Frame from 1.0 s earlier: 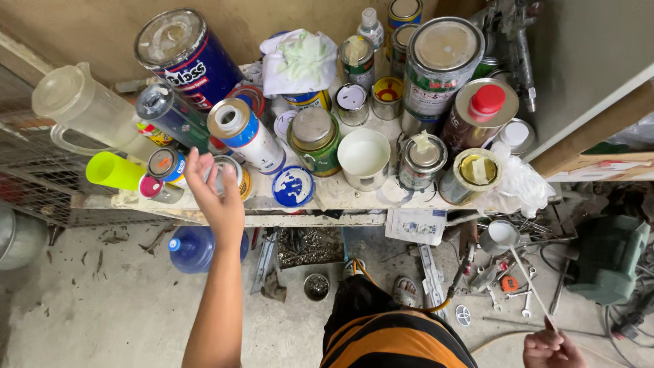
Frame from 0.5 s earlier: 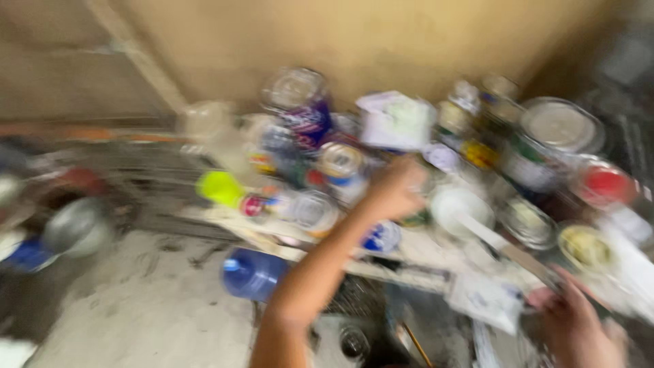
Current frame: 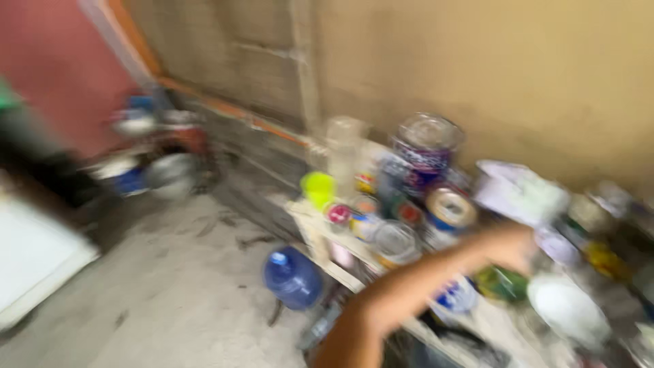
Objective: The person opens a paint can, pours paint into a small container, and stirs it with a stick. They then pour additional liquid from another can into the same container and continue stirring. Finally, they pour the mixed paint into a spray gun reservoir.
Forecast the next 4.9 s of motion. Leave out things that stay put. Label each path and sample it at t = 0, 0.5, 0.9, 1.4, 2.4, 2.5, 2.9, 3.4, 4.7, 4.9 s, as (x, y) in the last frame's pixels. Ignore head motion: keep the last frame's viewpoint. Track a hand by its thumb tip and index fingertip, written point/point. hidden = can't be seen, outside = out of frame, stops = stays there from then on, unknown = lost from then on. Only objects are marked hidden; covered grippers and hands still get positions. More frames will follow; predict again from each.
left hand: (559, 281)/(567, 251) outside outside outside outside outside outside outside outside outside
right hand: (586, 354)/(600, 335) outside outside outside outside outside outside outside outside outside

